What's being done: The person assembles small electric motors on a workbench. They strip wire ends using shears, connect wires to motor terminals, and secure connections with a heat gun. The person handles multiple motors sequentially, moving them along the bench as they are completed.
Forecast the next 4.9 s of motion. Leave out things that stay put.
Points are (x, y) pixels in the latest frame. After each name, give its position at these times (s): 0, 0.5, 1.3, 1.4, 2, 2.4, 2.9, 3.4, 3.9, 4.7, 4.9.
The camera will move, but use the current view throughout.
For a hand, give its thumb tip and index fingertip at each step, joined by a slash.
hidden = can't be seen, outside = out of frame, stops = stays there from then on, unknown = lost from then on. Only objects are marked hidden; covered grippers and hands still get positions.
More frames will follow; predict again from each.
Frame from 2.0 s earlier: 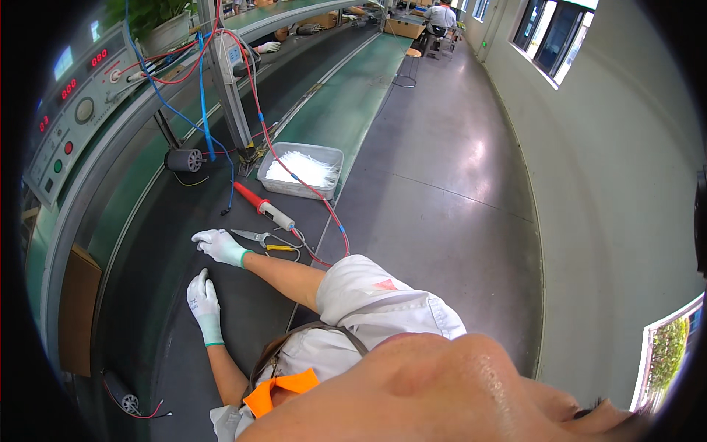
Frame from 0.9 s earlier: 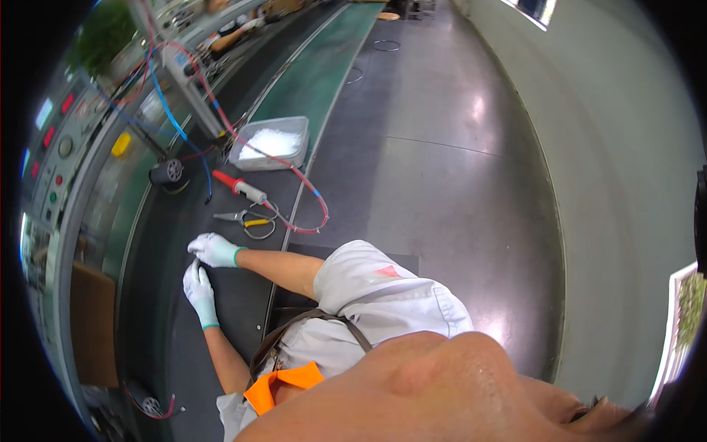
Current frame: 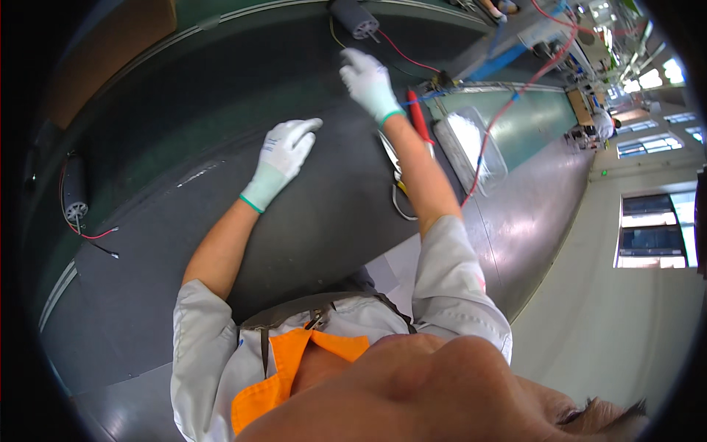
light gray motor with long wires: (353, 17) (336, 14) (274, 155) (272, 198) (260, 211) (245, 216) (264, 224) (269, 242) (264, 236) (262, 252) (259, 254)
white cable tie: hidden hidden hidden hidden hidden hidden hidden hidden (482, 106) (277, 235) (263, 230)
left hand: (308, 136)/(314, 124) (309, 133)/(315, 120) (254, 112)/(252, 89) (267, 144)/(273, 121) (229, 183)/(226, 160) (231, 165)/(225, 203) (255, 179)/(248, 178) (264, 198)/(259, 191) (262, 188)/(254, 190) (256, 187)/(233, 227) (241, 192)/(233, 234)
right hand: (342, 69)/(344, 55) (336, 37)/(355, 17) (271, 201)/(274, 158) (275, 243)/(267, 202) (295, 176)/(296, 162) (211, 336)/(200, 320) (493, 155)/(489, 149) (458, 127)/(455, 123) (488, 114)/(488, 110) (287, 252)/(282, 245) (270, 250)/(274, 239)

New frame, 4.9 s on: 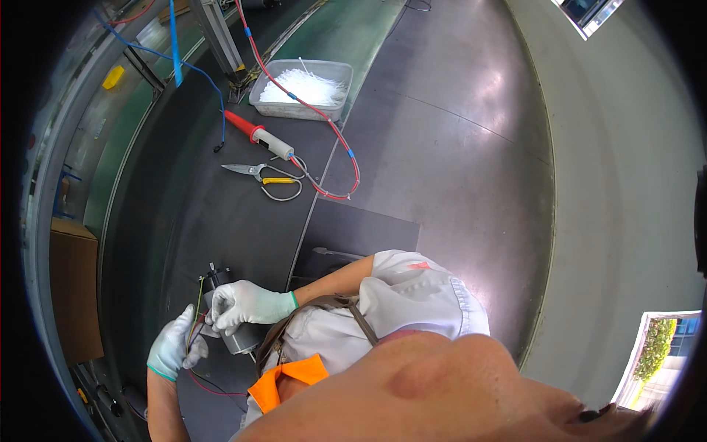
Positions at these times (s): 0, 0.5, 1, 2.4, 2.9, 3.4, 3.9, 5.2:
light gray motor with long wires: (234, 331) (237, 330) (239, 322) (243, 318) stops
white cable tie: (203, 320) (192, 295) (190, 286) (197, 273) (197, 271) (201, 268) (207, 260) (218, 265)
left hand: (185, 307)/(206, 335) (191, 299)/(200, 300) (192, 286)/(200, 287) (197, 277)/(200, 271) (198, 275)/(200, 270) (199, 275)/(203, 269) (209, 270)/(208, 260) (215, 276)/(202, 257)
right hand: (219, 329)/(218, 319) (220, 326)/(211, 314) (201, 284)/(196, 285) (202, 254)/(199, 258) (205, 255)/(197, 257) (207, 253)/(197, 247) (210, 248)/(200, 235) (225, 252)/(217, 253)

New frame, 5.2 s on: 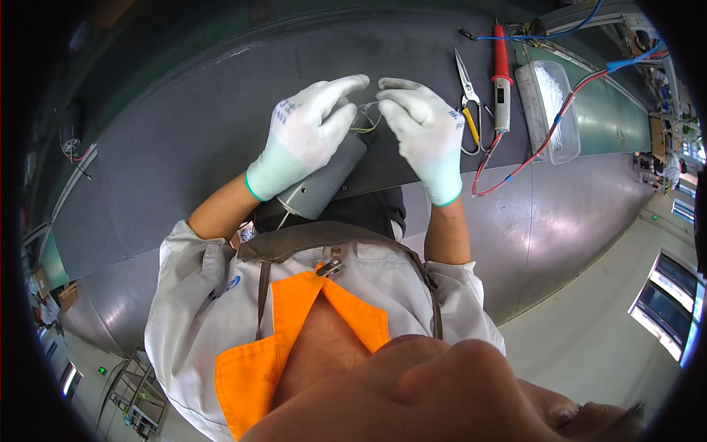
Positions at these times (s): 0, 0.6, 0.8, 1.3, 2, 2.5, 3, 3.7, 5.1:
light gray motor with long wires: (326, 177) (328, 179) (325, 168) (319, 187) (317, 202) (313, 189) (318, 171) (318, 171) (343, 17)
shears with yellow handle: (470, 97) (470, 97) (470, 97) (470, 97) (469, 101) (421, 140) (447, 159) (398, 136) (447, 110)
white cable tie: (367, 106) (374, 96) (376, 85) (376, 123) (400, 86) (398, 69) (375, 63) (385, 73) hidden
left hand: (348, 108)/(365, 81) (346, 121)/(354, 113) (341, 119)/(344, 113) (332, 153)/(344, 128) (365, 143)/(352, 135) (363, 127)/(355, 119) (366, 89)/(372, 95) (396, 70)/(390, 69) (327, 13)/outside
right hand: (388, 108)/(382, 98) (394, 80)/(389, 81) (404, 65)/(389, 65) (377, 80)/(363, 92) (465, 131)/(470, 106) (430, 185)/(440, 150) (436, 190)/(454, 145) (398, 178)/(403, 116) (366, 26)/(362, 31)

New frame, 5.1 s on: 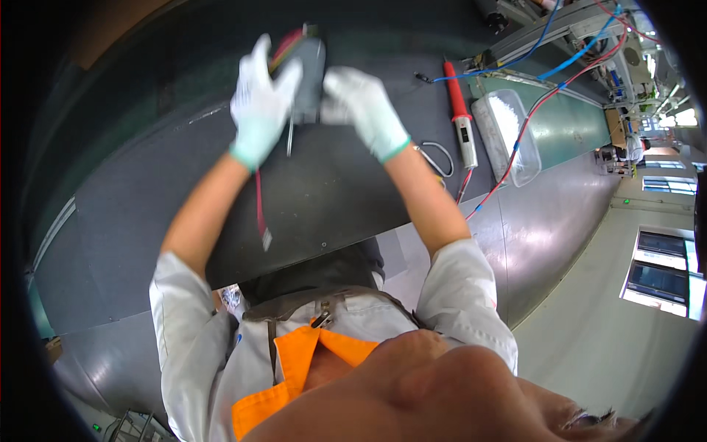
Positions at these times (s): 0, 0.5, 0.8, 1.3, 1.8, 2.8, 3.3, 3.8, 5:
light gray motor with long wires: (303, 77) (240, 23) stops
red and white test probe: (461, 117) (461, 117) (461, 117) (461, 117) (461, 117) (461, 117) (461, 117) (339, 92) (455, 107)
blue test lead with black clip: (497, 69) (497, 69) (452, 45) (395, 138) (442, 134) (437, 119) (420, 120) (429, 130) (518, 36)
left hand: (287, 74)/(262, 46) (265, 120)/(284, 122) (294, 125)/(316, 139) (264, 92)/(296, 90) (282, 83)/(310, 78) (288, 87)/(315, 90) (276, 85)/(305, 86) (269, 94)/(296, 91) (171, 112)/(155, 100)
right hand: (325, 84)/(321, 88) (496, 87)/(498, 82) (452, 49)/(441, 45) (322, 177)/(309, 175) (360, 132)/(355, 110) (329, 122)/(339, 84) (455, 130)/(470, 112) (369, 103)/(358, 77) (428, 125)/(417, 125)

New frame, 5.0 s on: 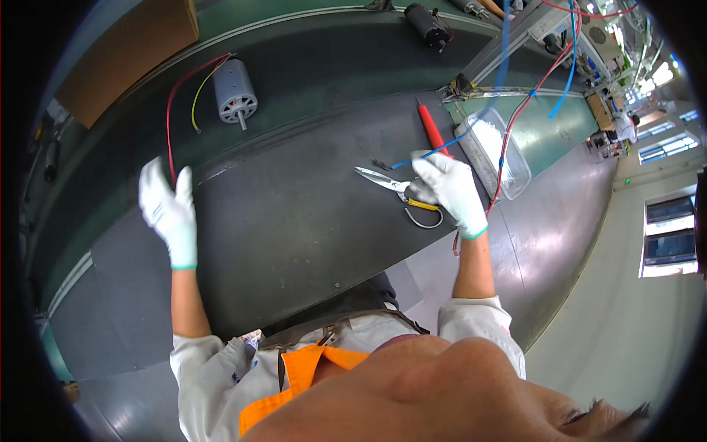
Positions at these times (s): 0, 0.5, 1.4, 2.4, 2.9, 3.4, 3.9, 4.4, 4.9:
dark gray motor with black end caps: (426, 25) (426, 25) (398, 19) (343, 50) (338, 45) (354, 52) stops
shears with yellow handle: (402, 189) (405, 177) (425, 168) (455, 164) stops
blue test lead with black clip: (453, 141) (453, 141) (453, 141) (453, 141) (453, 141) (453, 141) (511, 83) (434, 95) (453, 84)
left hand: (187, 168)/(172, 157) (391, 215)/(409, 189) (406, 163)/(415, 149) (340, 94)/(339, 81) (325, 73)/(338, 72) (322, 79)/(336, 75) (328, 73)/(345, 81) (336, 74)/(353, 75) (344, 70)/(358, 71)
right hand: (417, 160)/(409, 161) (402, 60)/(415, 41) (401, 43)/(414, 24) (373, 49)/(366, 29) (350, 70)/(351, 69) (363, 106)/(361, 92) (503, 87)/(506, 86) (361, 148)/(351, 153) (380, 93)/(377, 84)

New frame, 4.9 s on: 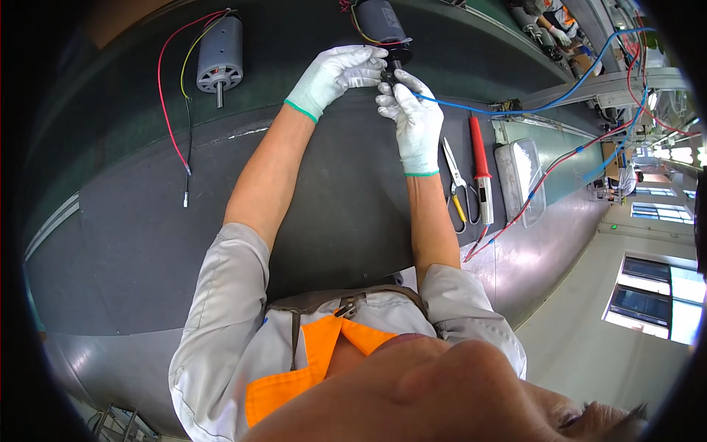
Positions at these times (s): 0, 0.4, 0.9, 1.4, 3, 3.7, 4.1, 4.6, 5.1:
red and white test probe: (482, 173) (482, 173) (482, 173) (486, 143) (453, 110) (492, 162) stops
blue test lead with black clip: (492, 113) (486, 106) (482, 101) (461, 96) (453, 71) (454, 70) (442, 74) (507, 113) (507, 113)
left hand: (364, 47)/(380, 51) (368, 50)/(386, 56) (372, 55)/(389, 60) (351, 47)/(372, 55) (326, 36)/(343, 42) (328, 34)/(346, 41) (332, 30)/(350, 45) (292, 21)/(311, 18) (295, 17)/(323, 9)
right hand: (399, 87)/(398, 73) (395, 83)/(401, 66) (396, 82)/(398, 66) (461, 154)/(479, 136) (465, 122)/(458, 110) (494, 175)/(500, 159) (445, 87)/(440, 64) (418, 134)/(414, 126) (423, 125)/(416, 117)

